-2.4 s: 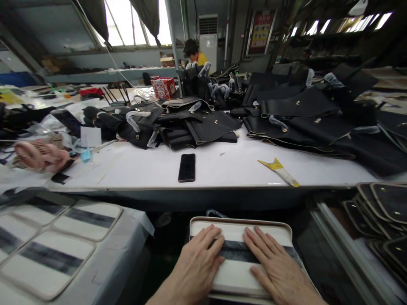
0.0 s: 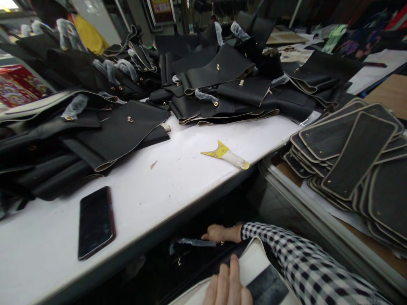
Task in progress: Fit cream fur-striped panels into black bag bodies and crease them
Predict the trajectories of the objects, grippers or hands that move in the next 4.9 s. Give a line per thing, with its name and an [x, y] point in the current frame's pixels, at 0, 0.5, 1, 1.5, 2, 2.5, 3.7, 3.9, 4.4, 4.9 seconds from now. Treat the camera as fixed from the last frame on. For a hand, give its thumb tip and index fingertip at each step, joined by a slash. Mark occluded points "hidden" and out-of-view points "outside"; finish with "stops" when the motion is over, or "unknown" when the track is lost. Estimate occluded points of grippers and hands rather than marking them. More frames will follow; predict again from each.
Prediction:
black bag body with wrapped handle: [197, 258] [191, 269] [193, 290] [180, 302] outside outside outside outside outside [159, 298]
right hand: [200, 237]/[205, 237] [189, 230]/[202, 252] [190, 264]/[202, 273] [186, 291]/[206, 289] outside outside outside outside/[187, 294] [205, 295]/[196, 273] outside

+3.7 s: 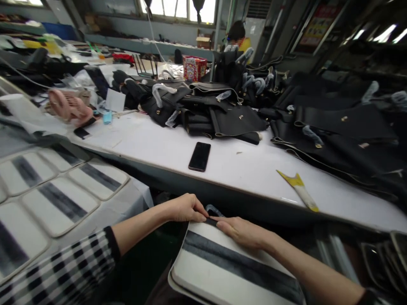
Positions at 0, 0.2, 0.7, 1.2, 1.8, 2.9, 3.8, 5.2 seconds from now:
black bag body with wrapped handle: [218, 219] [228, 226] [230, 224] [225, 214] [244, 230] [241, 228] [242, 240] [247, 236]
left hand: [205, 221]/[209, 218] [209, 224]/[209, 222] [210, 222]/[209, 222] [216, 224]/[217, 222] [230, 230]/[230, 226] [218, 222]/[220, 218] outside outside
right hand: [219, 224]/[212, 222] [247, 237]/[235, 228] [254, 236]/[243, 226] [222, 223]/[213, 214] [269, 244]/[255, 235] [269, 244]/[258, 238] outside outside

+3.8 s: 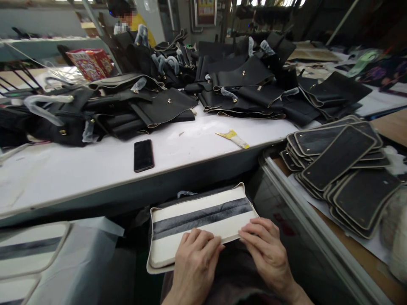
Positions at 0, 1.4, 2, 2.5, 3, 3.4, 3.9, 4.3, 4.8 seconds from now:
black bag body with wrapped handle: [197, 198] [201, 194] [198, 194] [196, 195] [193, 195] [193, 196] [189, 196] [189, 195] [194, 193]
left hand: [218, 244]/[223, 243] [222, 235]/[219, 245] [219, 234]/[218, 244] [213, 241]/[215, 241] [179, 262]/[183, 259] [177, 258]/[181, 262] [164, 265]/[163, 253] [157, 263]/[155, 264] [166, 246]/[166, 225]
right hand: [247, 238]/[240, 235] [252, 215]/[253, 212] [237, 247]/[233, 235] [226, 253]/[221, 243] [211, 259]/[208, 251] [205, 262]/[201, 255] [198, 263]/[192, 256] [187, 263]/[179, 260] [186, 257]/[179, 255]

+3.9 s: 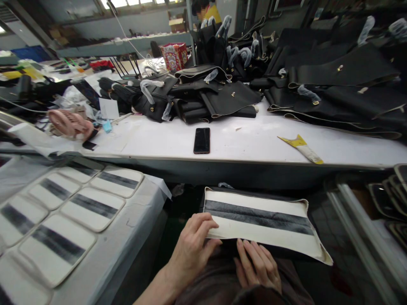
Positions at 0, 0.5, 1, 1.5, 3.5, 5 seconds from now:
cream panel with dark fur stripe: [256, 219] [255, 218] [253, 217] [266, 216] [261, 214] [269, 217]
black bag body with wrapped handle: [245, 192] [244, 191] [248, 192] [260, 191] [253, 189] [261, 191]
yellow forked creasing tool: [302, 148] [302, 148] [302, 148] [302, 148] hidden [334, 287]
left hand: [215, 241]/[218, 232] [207, 236]/[207, 236] [215, 226]/[220, 209] [237, 215]/[256, 203] [327, 273]/[339, 245] [329, 266]/[337, 252]
right hand: [240, 256]/[237, 248] [231, 250]/[225, 244] [233, 245]/[227, 240] [309, 203]/[303, 191] unknown

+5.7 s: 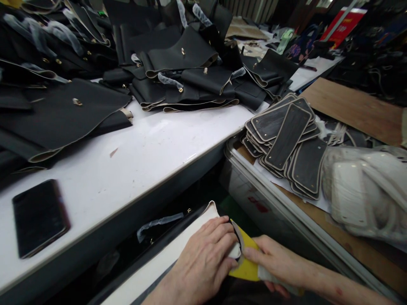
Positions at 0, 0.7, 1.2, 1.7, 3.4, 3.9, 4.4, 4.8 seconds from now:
cream panel with dark fur stripe: [178, 271] [167, 292] [162, 294] outside [191, 257] [183, 268] [180, 267] [178, 270]
black bag body with wrapped handle: [159, 240] [149, 254] [145, 260] [144, 271] [148, 241] [139, 253] [137, 256] [138, 257]
yellow forked creasing tool: [253, 263] [243, 277] [232, 285] [284, 284] hidden [237, 210] [224, 195] [223, 195]
left hand: [238, 264]/[241, 249] [228, 255]/[238, 230] [255, 265]/[245, 233] [244, 276]/[238, 212] [207, 212]/[211, 215] [207, 214]/[208, 215] [208, 216]/[207, 192] [207, 212]/[207, 215]
right hand: [242, 248]/[247, 263] [231, 248]/outside [230, 257]/[223, 304] [272, 285]/outside unknown

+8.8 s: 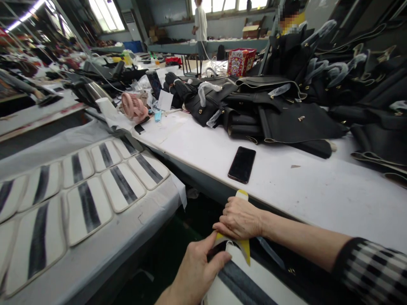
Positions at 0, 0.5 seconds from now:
cream panel with dark fur stripe: [248, 286] [261, 300]
black bag body with wrapped handle: [277, 261] [285, 272]
yellow forked creasing tool: [238, 230] [244, 243]
left hand: [229, 256]/[227, 250] [228, 252]/[224, 263]
right hand: [216, 226]/[231, 227] [220, 235]/[237, 239]

